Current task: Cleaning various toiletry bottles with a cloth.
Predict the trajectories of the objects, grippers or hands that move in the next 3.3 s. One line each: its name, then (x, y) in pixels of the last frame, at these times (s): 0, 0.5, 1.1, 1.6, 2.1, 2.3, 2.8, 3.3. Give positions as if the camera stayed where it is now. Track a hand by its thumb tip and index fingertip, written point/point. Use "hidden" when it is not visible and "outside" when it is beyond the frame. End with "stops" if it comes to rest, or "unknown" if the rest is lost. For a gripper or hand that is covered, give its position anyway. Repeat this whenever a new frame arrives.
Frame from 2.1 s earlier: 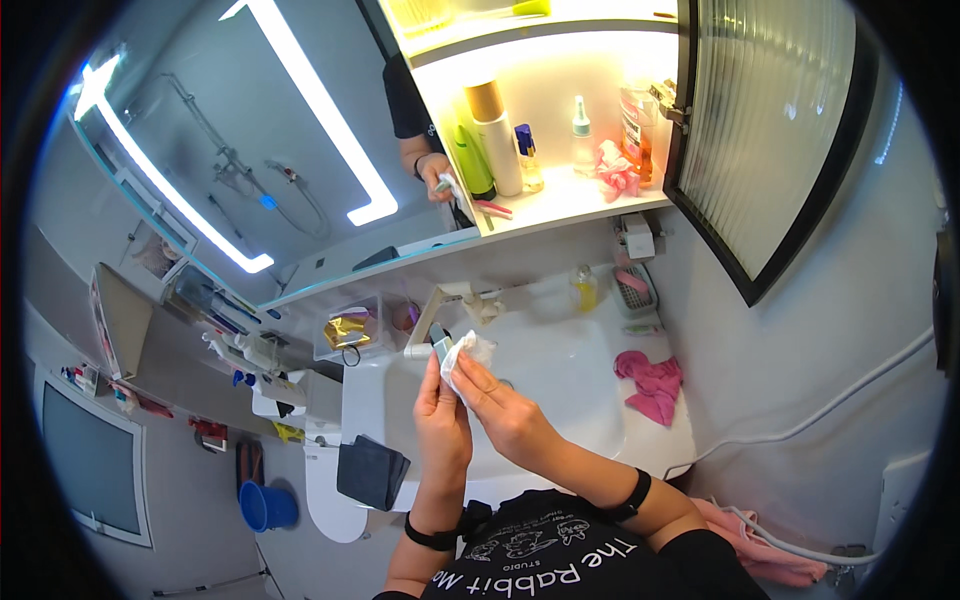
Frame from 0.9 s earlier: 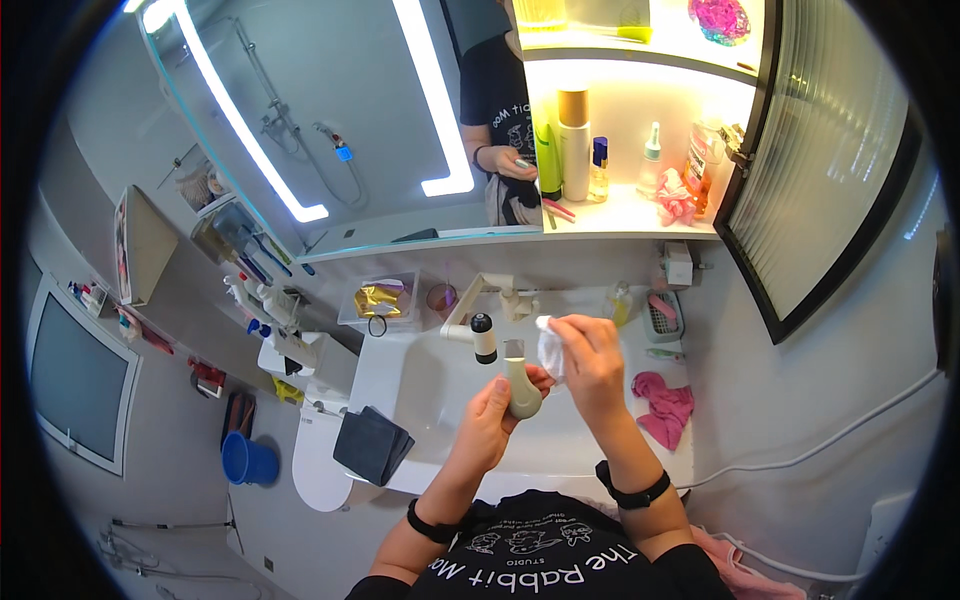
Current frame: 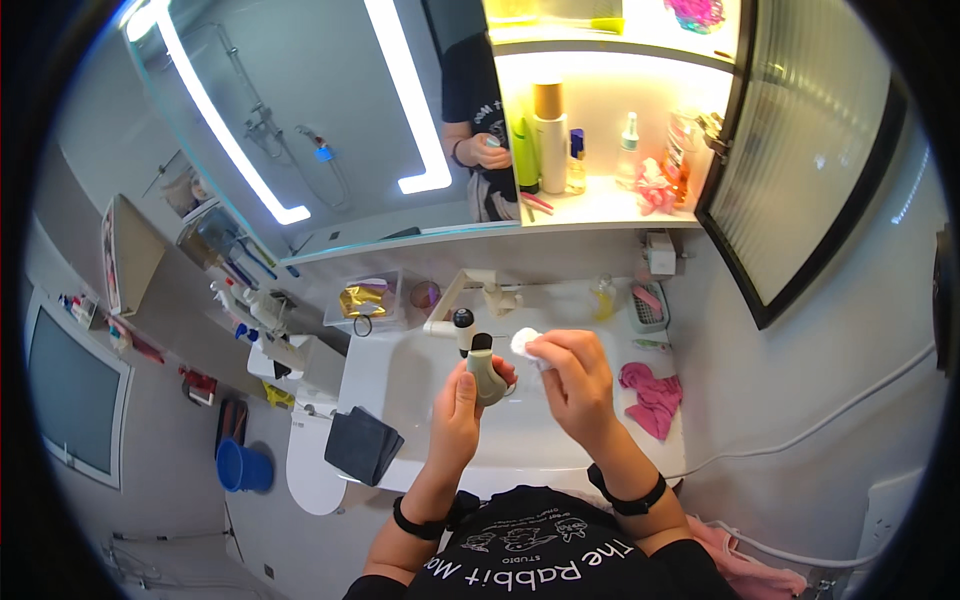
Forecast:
pale green skin scrubber: (486, 375) (469, 362) (467, 354) (472, 382) (472, 407) (443, 397) (417, 407) (412, 409)
white wiping cloth: (525, 343) (520, 348) (535, 353) (491, 378) (467, 366) (452, 398) (510, 411) (421, 425)
left hand: (464, 371)/(501, 361) (444, 362)/(473, 344) (440, 354)/(454, 336) (463, 379)/(481, 376) (458, 402)/(433, 370) (450, 398)/(418, 367) (398, 402)/(389, 384) (408, 405)/(408, 382)
right hand: (544, 362)/(538, 344) (533, 365)/(535, 346) (537, 372)/(538, 353) (511, 401)/(501, 398) (484, 390)/(476, 358) (459, 415)/(447, 382) (489, 416)/(502, 405) (426, 462)/(427, 408)

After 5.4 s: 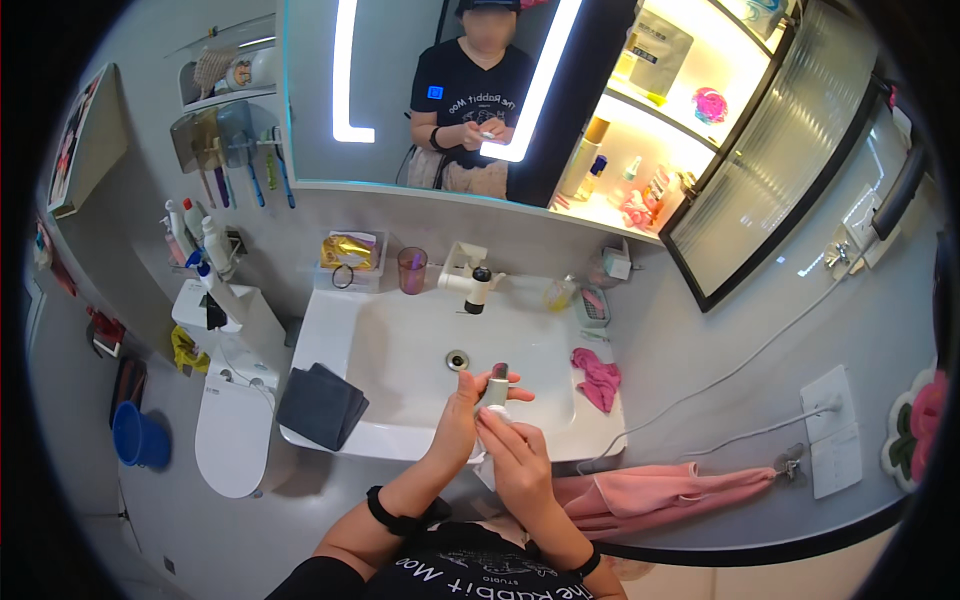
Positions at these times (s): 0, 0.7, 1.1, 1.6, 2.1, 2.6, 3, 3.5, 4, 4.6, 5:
pale green skin scrubber: (495, 394) (538, 422) (514, 401) (523, 401) (540, 400) (538, 398) (529, 399) (552, 423) (550, 428) (528, 424) (495, 419)
white wiping cloth: (489, 432) (551, 394) (501, 449) (509, 449) (578, 417) (545, 397) (534, 394) (578, 385) (560, 412) (545, 404) (593, 387)
left hand: (461, 370)/(514, 374) (515, 394)/(551, 409) (497, 373)/(534, 385) (508, 374)/(542, 387) (525, 378)/(553, 378) (533, 414)/(538, 388) (531, 415)/(536, 388) (540, 421)/(556, 407) (541, 435)/(554, 418) (525, 425)/(537, 414) (490, 410)/(509, 412)
right hand: (499, 442)/(489, 417) (561, 405)/(557, 380) (521, 449)/(511, 427) (526, 445)/(517, 425) (591, 418)/(592, 395) (534, 426)/(548, 390) (536, 428)/(538, 400) (584, 405)/(585, 381) (563, 408)/(562, 403) (546, 403)/(551, 389) (592, 372)/(592, 369)

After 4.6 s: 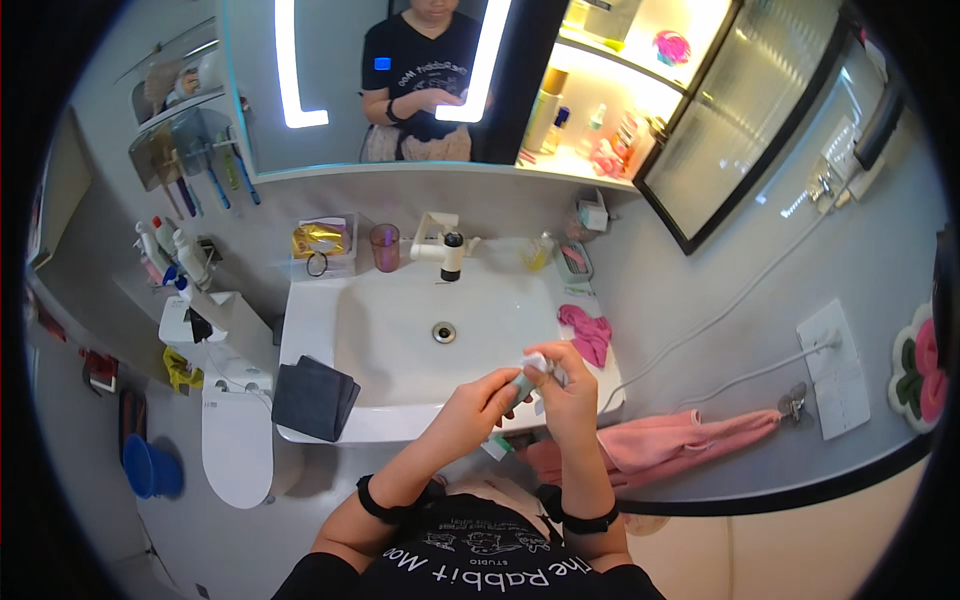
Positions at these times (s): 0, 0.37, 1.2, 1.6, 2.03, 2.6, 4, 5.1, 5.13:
pale green skin scrubber: (519, 388) (480, 388) (488, 340) (529, 282) (550, 246) hidden (586, 129) stops
white wiping cloth: (534, 366) (582, 342) (496, 391) (521, 346) (525, 282) (569, 152) (613, 150) (574, 155) (579, 156)
clear bottle with light blue nozzle: (593, 130) (593, 130) (593, 130) (593, 130) (593, 130) (593, 130) (512, 245) (505, 262) (508, 262)
left hand: (516, 390)/(528, 377) (477, 378)/(498, 378) (482, 335)/(500, 330) (496, 296)/(504, 286) (506, 290)/(495, 269) (489, 292)/(497, 285) (526, 270)/(510, 243) (512, 296)/(495, 274) (513, 296)/(496, 274)
right hand: (535, 365)/(538, 350) (580, 328)/(580, 324) (489, 350)/(481, 355) (504, 297)/(489, 303) (510, 292)/(509, 274) (571, 172)/(571, 164) (599, 160)/(608, 147) (567, 172)/(570, 169) (569, 169)/(572, 167)

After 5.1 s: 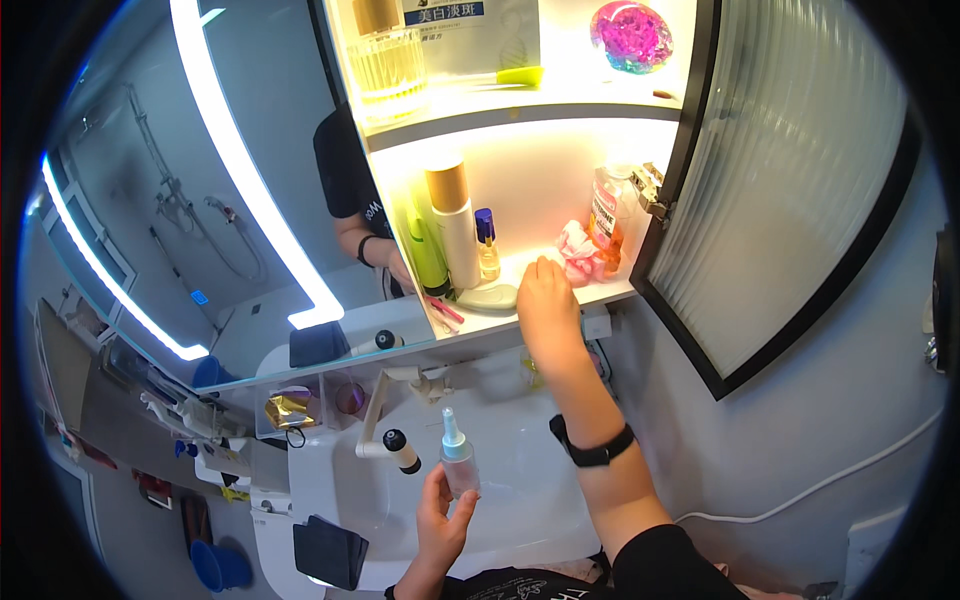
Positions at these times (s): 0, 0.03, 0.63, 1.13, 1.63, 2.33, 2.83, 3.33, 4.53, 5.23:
white wiping cloth: (542, 258) (550, 255) (561, 293) (548, 285) (483, 325) (577, 299) (455, 369) (479, 369) (576, 285) (547, 252)
clear bottle with light blue nozzle: (458, 460) (462, 459) (474, 459) (477, 460) (463, 447) (439, 459) (437, 462) (442, 460) (454, 459) (450, 460)
crumpled pink shower cap: (579, 253) (579, 253) (579, 253) (579, 253) (579, 253) (579, 253) (579, 253) (579, 253) (590, 275) (589, 266)
left hand: (476, 493)/(457, 463) (477, 493)/(457, 463) (486, 499)/(466, 467) (488, 499)/(469, 467) (474, 486)/(456, 456) (454, 496)/(437, 466) (453, 498)/(436, 468) (456, 494)/(442, 466) stops
right hand: (536, 288)/(540, 280) (539, 281)/(543, 274) (548, 327)/(550, 306) (530, 317)/(532, 300) (483, 357)/(485, 329) (583, 304)/(581, 291) (456, 339)/(464, 331) (490, 333)/(497, 326) (582, 283)/(618, 254) (533, 284)/(532, 270)

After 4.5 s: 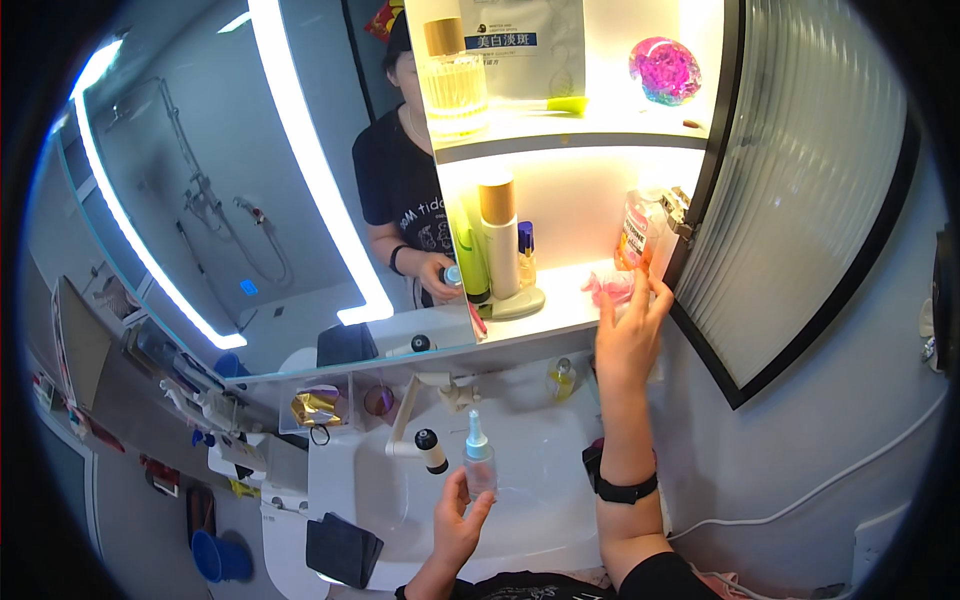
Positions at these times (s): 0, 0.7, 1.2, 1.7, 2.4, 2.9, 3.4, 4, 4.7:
white wiping cloth: (603, 297) (576, 266) (526, 411) (492, 474) (487, 436) (532, 438) (460, 472) (477, 452) (452, 453)
clear bottle with light blue nozzle: (478, 460) (474, 462) (478, 458) (496, 503) (481, 510) (451, 490) (502, 487) (473, 506) hidden
left hand: (489, 494)/(477, 468) (486, 497)/(472, 470) (479, 491)/(476, 464) (497, 525)/(498, 505) (470, 505)/(486, 489) (411, 517)/(475, 518) (485, 508)/(515, 503) (459, 497)/(469, 479) (437, 491)/(464, 487)
right hand: (609, 296)/(643, 269) (561, 295)/(561, 283) (538, 418)/(529, 400) (524, 466)/(505, 447) (503, 499)/(491, 481) (552, 437)/(533, 433) (529, 461)/(497, 447) (477, 498)/(459, 475) (459, 515)/(435, 500)

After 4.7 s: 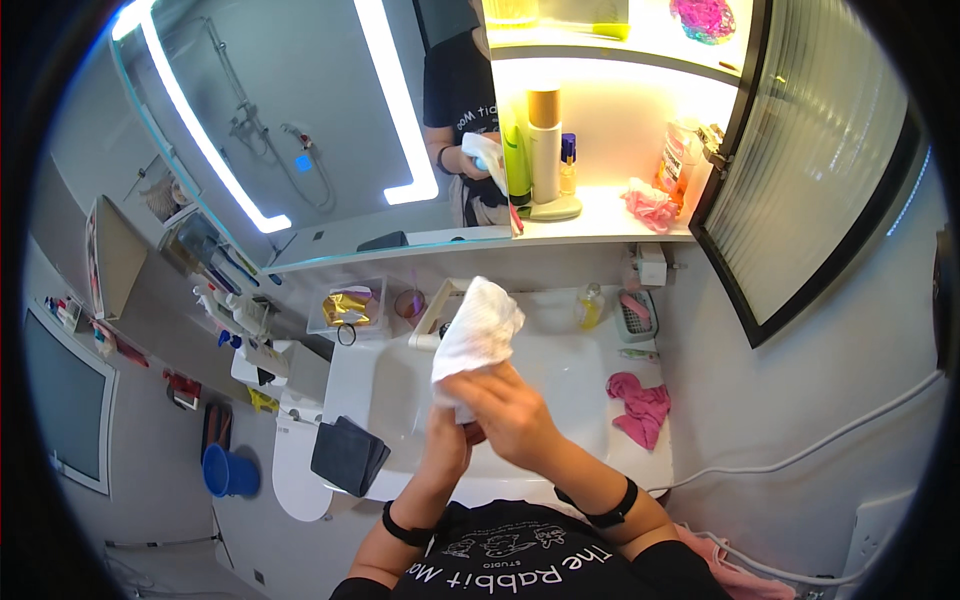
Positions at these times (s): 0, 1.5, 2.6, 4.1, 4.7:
white wiping cloth: (475, 336) (508, 423) (515, 365) (493, 361) (475, 368)
clear bottle with light blue nozzle: hidden (482, 397) (487, 388) (468, 379) (461, 352)
left hand: (454, 384)/(480, 386) (500, 410)/(483, 370) (489, 404)/(474, 376) (486, 403)/(460, 364) (444, 366)/(468, 349)
right hand: (471, 404)/(450, 381) (510, 362)/(501, 373) (511, 370)/(519, 373) (496, 380)/(496, 375) (480, 417)/(471, 399)

